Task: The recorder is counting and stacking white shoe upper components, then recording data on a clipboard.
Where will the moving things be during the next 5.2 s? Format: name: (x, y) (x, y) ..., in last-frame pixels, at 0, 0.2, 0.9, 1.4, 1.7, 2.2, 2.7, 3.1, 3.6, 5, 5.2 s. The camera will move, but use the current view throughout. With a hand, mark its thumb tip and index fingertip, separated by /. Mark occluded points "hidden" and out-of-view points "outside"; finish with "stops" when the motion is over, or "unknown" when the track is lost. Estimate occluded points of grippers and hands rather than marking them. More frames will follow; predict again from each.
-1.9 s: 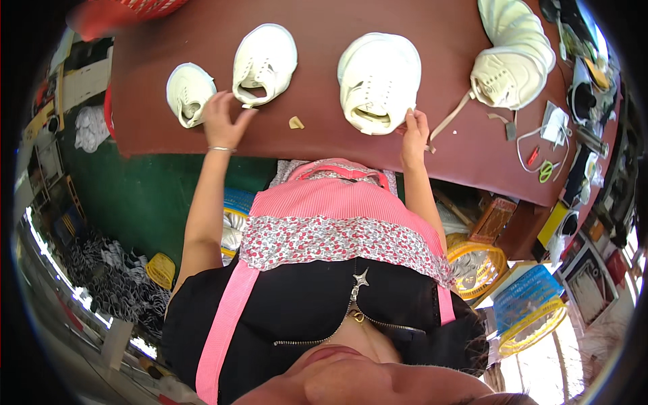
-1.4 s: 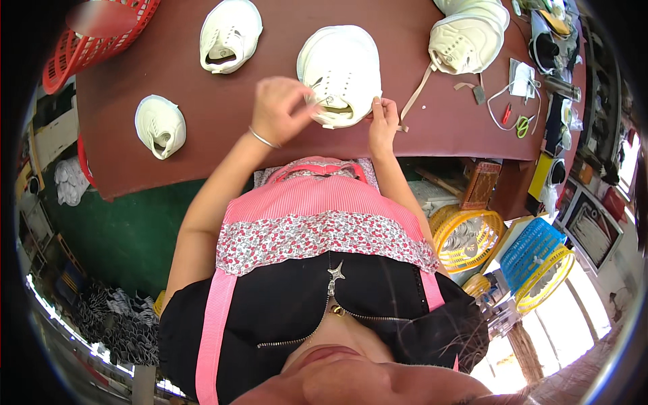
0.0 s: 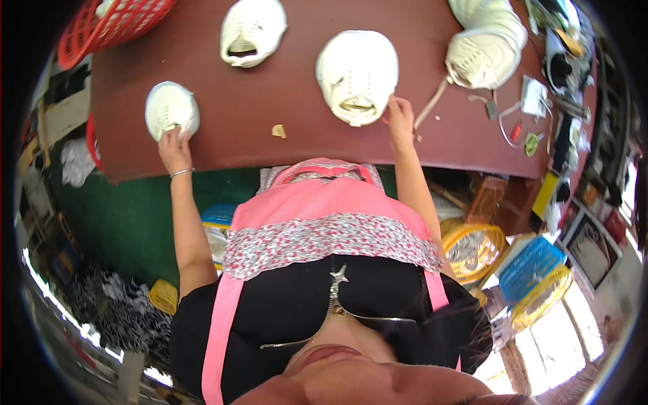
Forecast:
stack of white shoe uppers: (357, 77) (357, 77) (357, 77) (357, 77) (357, 77) (357, 77) (357, 77) (357, 77) (356, 63) hidden hidden
stack of white shoe uppers: (485, 55) (485, 55) (485, 55) (485, 55) (485, 55) (485, 55) (485, 55) (485, 55) (485, 55) (461, 79) (426, 99)
white shoe upper: hidden (360, 81) (347, 87) (310, 100) (322, 88) (246, 91) (175, 110) hidden hidden hidden hidden
white shoe upper: hidden hidden hidden hidden hidden (360, 73) (353, 74) (293, 90) (177, 105) hidden hidden
left hand: (186, 133)/(178, 127) (274, 106)/(264, 93) (336, 131)/(338, 123) (318, 138)/(309, 122) (313, 135)/(301, 118) (261, 144)/(244, 136) (273, 119)/(260, 103) (301, 122)/(294, 117) (343, 99)/(344, 91) (441, 135)/(453, 112) (424, 146)/(433, 128)
right hand: (391, 98)/(389, 99) (395, 99)/(392, 101) (381, 96)/(381, 95) (378, 96)/(378, 97) (352, 107)/(351, 105) (387, 88)/(390, 87) (374, 90)/(378, 82) (376, 82)/(372, 76) (404, 89)/(392, 86) (474, 72)/(460, 68) (433, 87)/(419, 87)

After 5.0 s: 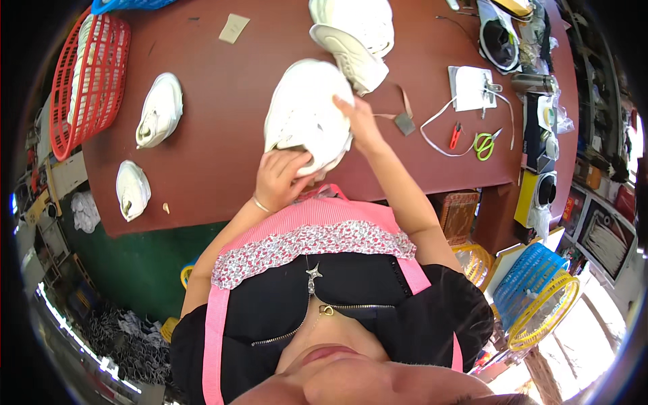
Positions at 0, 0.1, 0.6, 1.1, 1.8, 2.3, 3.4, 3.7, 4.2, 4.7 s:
stack of white shoe uppers: (309, 114) (282, 148) (283, 153) (270, 157) (286, 156) stops
white shoe upper: hidden hidden hidden hidden hidden (295, 154) (118, 207) (130, 195) stops
white shoe upper: hidden hidden hidden hidden hidden hidden hidden hidden (291, 159) (223, 185)
left hand: (313, 177)/(311, 152) (291, 195)/(287, 177) (271, 163)/(285, 146) (277, 198)/(273, 184) (276, 194)/(277, 186) (150, 137)/(146, 128) (140, 216)/(135, 213) (171, 193)/(163, 187) (234, 158)/(226, 158) (234, 221)/(229, 214)
right hand: (339, 95)/(331, 95) (309, 127)/(303, 129) (290, 162)/(305, 139) (296, 160)/(298, 156) (326, 156)/(324, 155) (328, 163)/(329, 162) (331, 160)/(332, 159) (329, 160)/(330, 159) (319, 165)/(317, 168) (328, 157)/(332, 157)

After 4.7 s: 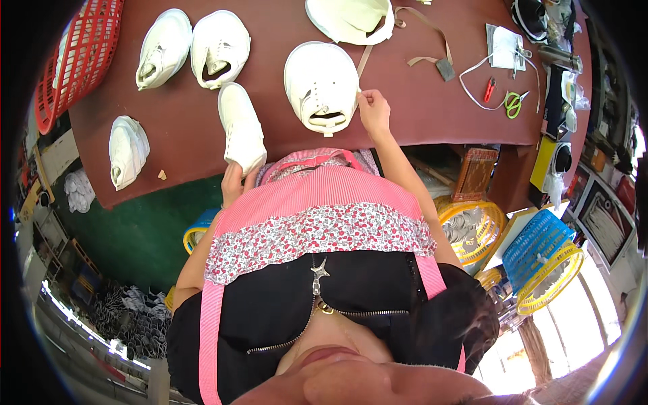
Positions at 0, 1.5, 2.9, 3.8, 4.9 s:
stack of white shoe uppers: (322, 87) (313, 86) (231, 123) hidden hidden
stack of white shoe uppers: outside outside outside (340, 46) (351, 62)
white shoe upper: hidden hidden hidden (334, 50) (312, 93)
left hand: (256, 166)/(251, 158) (306, 151)/(295, 140) (250, 175)/(249, 170) (333, 110)/(324, 92) (301, 135)/(289, 130)
right hand: (363, 95)/(366, 96) (352, 81)/(348, 82) (423, 24)/(417, 21) (340, 53)/(331, 57) (351, 87)/(345, 83)

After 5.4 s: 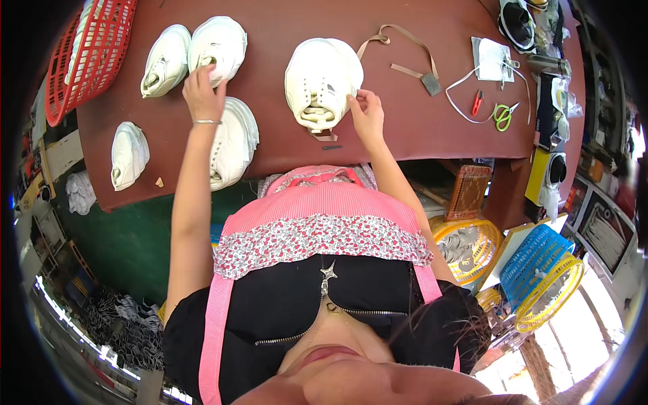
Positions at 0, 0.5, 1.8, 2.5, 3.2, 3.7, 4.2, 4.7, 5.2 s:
stack of white shoe uppers: (129, 154) (129, 154) (129, 154) (129, 154) (129, 154) (123, 158) (136, 158) (145, 152) (154, 163)
stack of white shoe uppers: (233, 142) (233, 142) (233, 142) (233, 142) (213, 130) (216, 135) (231, 135) (242, 131) (251, 139)
stack of white shoe uppers: (323, 81) (323, 81) (310, 75) hidden hidden hidden hidden hidden hidden
white shoe upper: (318, 85) (255, 95) hidden hidden hidden hidden hidden hidden hidden
left hand: (225, 83)/(218, 74) (250, 150)/(248, 139) (313, 131)/(303, 119) (195, 132)/(185, 135) (146, 168)/(134, 163) (148, 163)/(135, 161) (138, 166)/(132, 165) (172, 157)/(160, 155) (149, 172)/(151, 162)
right hand: (352, 98)/(357, 94) (350, 90)/(348, 87) (332, 69)/(317, 71) (272, 132)/(271, 138) (202, 169)/(205, 145) (207, 170)/(212, 149) (213, 162)/(229, 143) (220, 161)/(233, 139) (220, 158)/(241, 146)

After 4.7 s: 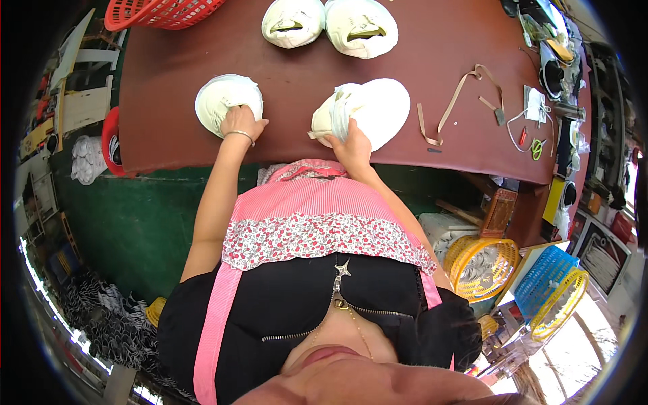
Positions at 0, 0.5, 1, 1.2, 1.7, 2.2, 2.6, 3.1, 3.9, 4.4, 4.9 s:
stack of white shoe uppers: (229, 103) (256, 112) (318, 127) (310, 128) (310, 128) (310, 128) (310, 128) (310, 128) (310, 128) (317, 129) (317, 124)
stack of white shoe uppers: (294, 20) (294, 20) (294, 20) (294, 20) (285, 11) (303, 47) (306, 77) (317, 67) (300, 71) (307, 68) (307, 68)
stack of white shoe uppers: (361, 27) (361, 27) (361, 27) (361, 27) (358, 28) (363, 22) (359, 53) (366, 48) stops
stack of white shoe uppers: (360, 114) (383, 121) (374, 127) (370, 125) (370, 123) (370, 123) (370, 123) (370, 123) (370, 123) (372, 119) (378, 118)
left hand: (264, 119)/(245, 113) (252, 119)/(246, 112) (294, 114)/(286, 108) (290, 67)/(287, 49) (288, 36)/(269, 33) (280, 37)/(300, 45) (265, 72)/(267, 79) (303, 75)/(306, 55) (331, 57)/(351, 42) (305, 132)/(301, 105) (342, 121)/(326, 104)
right hand: (328, 137)/(348, 119) (349, 130)/(371, 125) (350, 120)/(370, 114) (373, 116)/(389, 111) (391, 31)/(372, 40) (378, 22)/(365, 30) (341, 55)/(348, 52) (369, 68)/(374, 64) (367, 75)/(369, 69) (385, 90)/(401, 76) (393, 114)/(407, 103)

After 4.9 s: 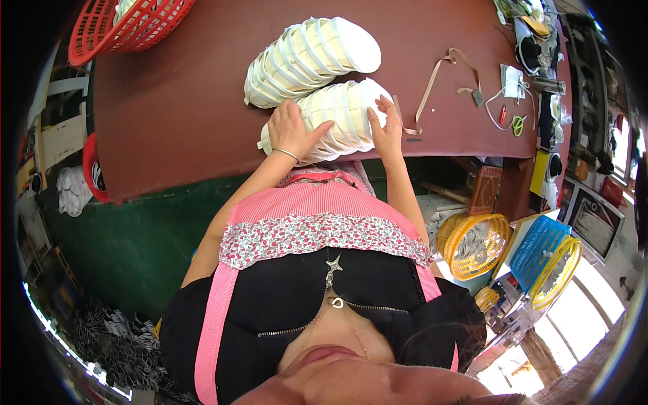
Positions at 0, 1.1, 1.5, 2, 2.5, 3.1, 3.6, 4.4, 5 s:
stack of white shoe uppers: (294, 129) (319, 137) (321, 134) (321, 134) (321, 134) (321, 134) (321, 134) (312, 134) (300, 145)
stack of white shoe uppers: (354, 115) (362, 116) (374, 114) (374, 114) (374, 114) (374, 114) (374, 114) (374, 113) (356, 120)
white shoelace: (486, 103) (482, 95) (498, 91) (483, 80) (476, 73) (455, 72) (466, 70) (447, 85) (447, 85)
pen: hidden (520, 95) (520, 95) (520, 95) (520, 96) (511, 80) (517, 91) hidden hidden
left hand: (318, 123)/(301, 107) (335, 119)/(345, 95) (448, 124)/(453, 106) (473, 114)/(470, 110) (495, 113)/(492, 110) (489, 96)/(487, 94) (497, 94)/(494, 92) (346, 113)/(343, 107) (274, 143)/(282, 142)
right hand: (369, 110)/(383, 97) (485, 120)/(492, 122) (480, 111)/(480, 111) (494, 108)/(492, 105) (510, 101)/(513, 97) (497, 71)/(497, 77) (511, 94)/(512, 83) (401, 112)/(401, 107) (344, 108)/(328, 118)

